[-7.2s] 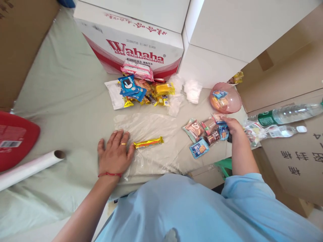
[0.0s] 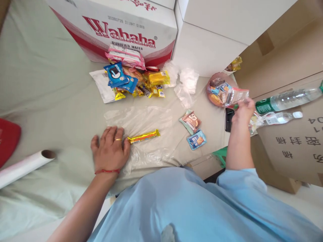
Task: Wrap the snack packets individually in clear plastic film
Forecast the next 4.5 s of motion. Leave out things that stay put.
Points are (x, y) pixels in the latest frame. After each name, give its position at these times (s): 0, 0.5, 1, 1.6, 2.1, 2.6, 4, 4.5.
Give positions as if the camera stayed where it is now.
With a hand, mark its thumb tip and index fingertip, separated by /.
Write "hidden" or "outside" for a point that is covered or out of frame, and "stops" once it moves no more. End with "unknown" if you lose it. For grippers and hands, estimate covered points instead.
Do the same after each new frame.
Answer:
blue biscuit packet: (196, 140) (196, 140) (196, 140) (197, 141) (233, 91) (215, 91) (210, 92) (210, 92)
brown and pale green snack packet: (190, 122) (190, 122) (190, 122) (190, 122) (190, 122) (190, 122) hidden (224, 93)

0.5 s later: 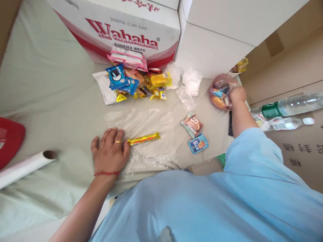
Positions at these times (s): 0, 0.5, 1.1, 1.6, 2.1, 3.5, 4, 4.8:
blue biscuit packet: (198, 144) (198, 144) (199, 145) (238, 94) (218, 93) (213, 96) stops
brown and pale green snack packet: (192, 125) (192, 125) (192, 125) (192, 125) (192, 125) hidden (228, 98) (228, 98)

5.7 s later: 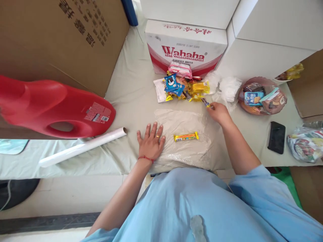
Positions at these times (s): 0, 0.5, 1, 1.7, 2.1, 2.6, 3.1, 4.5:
long yellow and orange snack bar: (186, 137) (186, 137) (183, 140) (183, 137) (183, 138) (186, 138) (181, 144) (181, 144)
dark and yellow snack bar: (206, 103) (185, 129) (181, 135) (182, 132) (182, 132) (186, 133) (178, 136) (178, 136)
right hand: (208, 109)/(209, 108) (193, 130)/(188, 127) (187, 142)/(181, 133) (186, 140)/(186, 134) (186, 140)/(186, 133) (188, 141)/(189, 134) (180, 134)/(180, 125) (213, 125)/(212, 125)

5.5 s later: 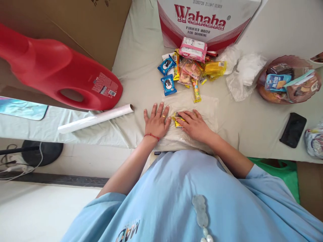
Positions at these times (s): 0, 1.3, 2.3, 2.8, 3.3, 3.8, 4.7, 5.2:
long yellow snack bar: (179, 120) (188, 119) stops
clear plastic film sheet: (191, 121) (188, 119) (186, 117) (188, 117) (191, 115) (192, 115) (192, 118) (190, 114)
short yellow snack bar: (196, 90) (196, 90) (196, 90) (196, 90) (196, 90) (196, 90) (198, 88) (207, 86)
left hand: (170, 118)/(169, 106) (163, 112)/(161, 114) (164, 108)/(163, 111) (164, 108)/(163, 110) (152, 110)/(154, 104) (170, 117)/(172, 114) (181, 124)/(185, 115) (181, 124)/(185, 115)
right hand: (182, 128)/(175, 121) (211, 122)/(211, 125) (202, 124)/(204, 111) (211, 114)/(208, 111) (185, 119)/(179, 118) (185, 119)/(179, 116) (201, 95)/(202, 91) (187, 102)/(189, 94)

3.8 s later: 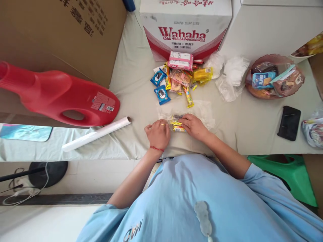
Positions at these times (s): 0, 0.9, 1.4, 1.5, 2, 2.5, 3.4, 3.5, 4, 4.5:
long yellow and orange snack bar: (179, 128) (179, 128) (179, 128) (179, 128) (176, 129) (176, 128) (188, 126) (187, 127) (183, 128) (169, 123)
dark and yellow snack bar: (178, 118) (178, 118) (178, 118) (178, 118) (179, 119) (180, 119) (187, 117) (186, 117) (182, 119) (170, 118)
long yellow snack bar: (178, 123) (178, 123) (178, 123) (178, 123) (177, 123) (177, 124) (187, 122) (186, 122) (183, 124) (170, 121)
clear plastic film sheet: (187, 120) (188, 122) (186, 119) (186, 120) (179, 123) (184, 125) (188, 126) (188, 126) (188, 127) (178, 122)
short yellow snack bar: (188, 96) (190, 94) (198, 91) stops
left hand: (166, 124)/(168, 121) (178, 130)/(181, 120) (178, 130)/(181, 120) (178, 130)/(181, 120) (177, 129)/(179, 122) (163, 117)/(157, 116) (187, 137)/(186, 125) (187, 137)/(188, 125) (187, 137)/(189, 125) (181, 141)/(187, 130)
right hand: (182, 125)/(176, 122) (194, 100)/(195, 96) (182, 108)/(182, 101) (182, 107)/(183, 102) (182, 124)/(176, 125) (180, 135)/(175, 134) (203, 134)/(195, 135) (205, 128)/(200, 128) (200, 128)/(202, 128) (180, 122)/(181, 124)

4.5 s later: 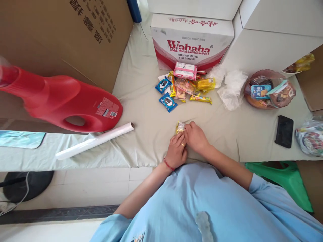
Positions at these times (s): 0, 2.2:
left hand: (185, 148)/(191, 137) (176, 145)/(179, 144)

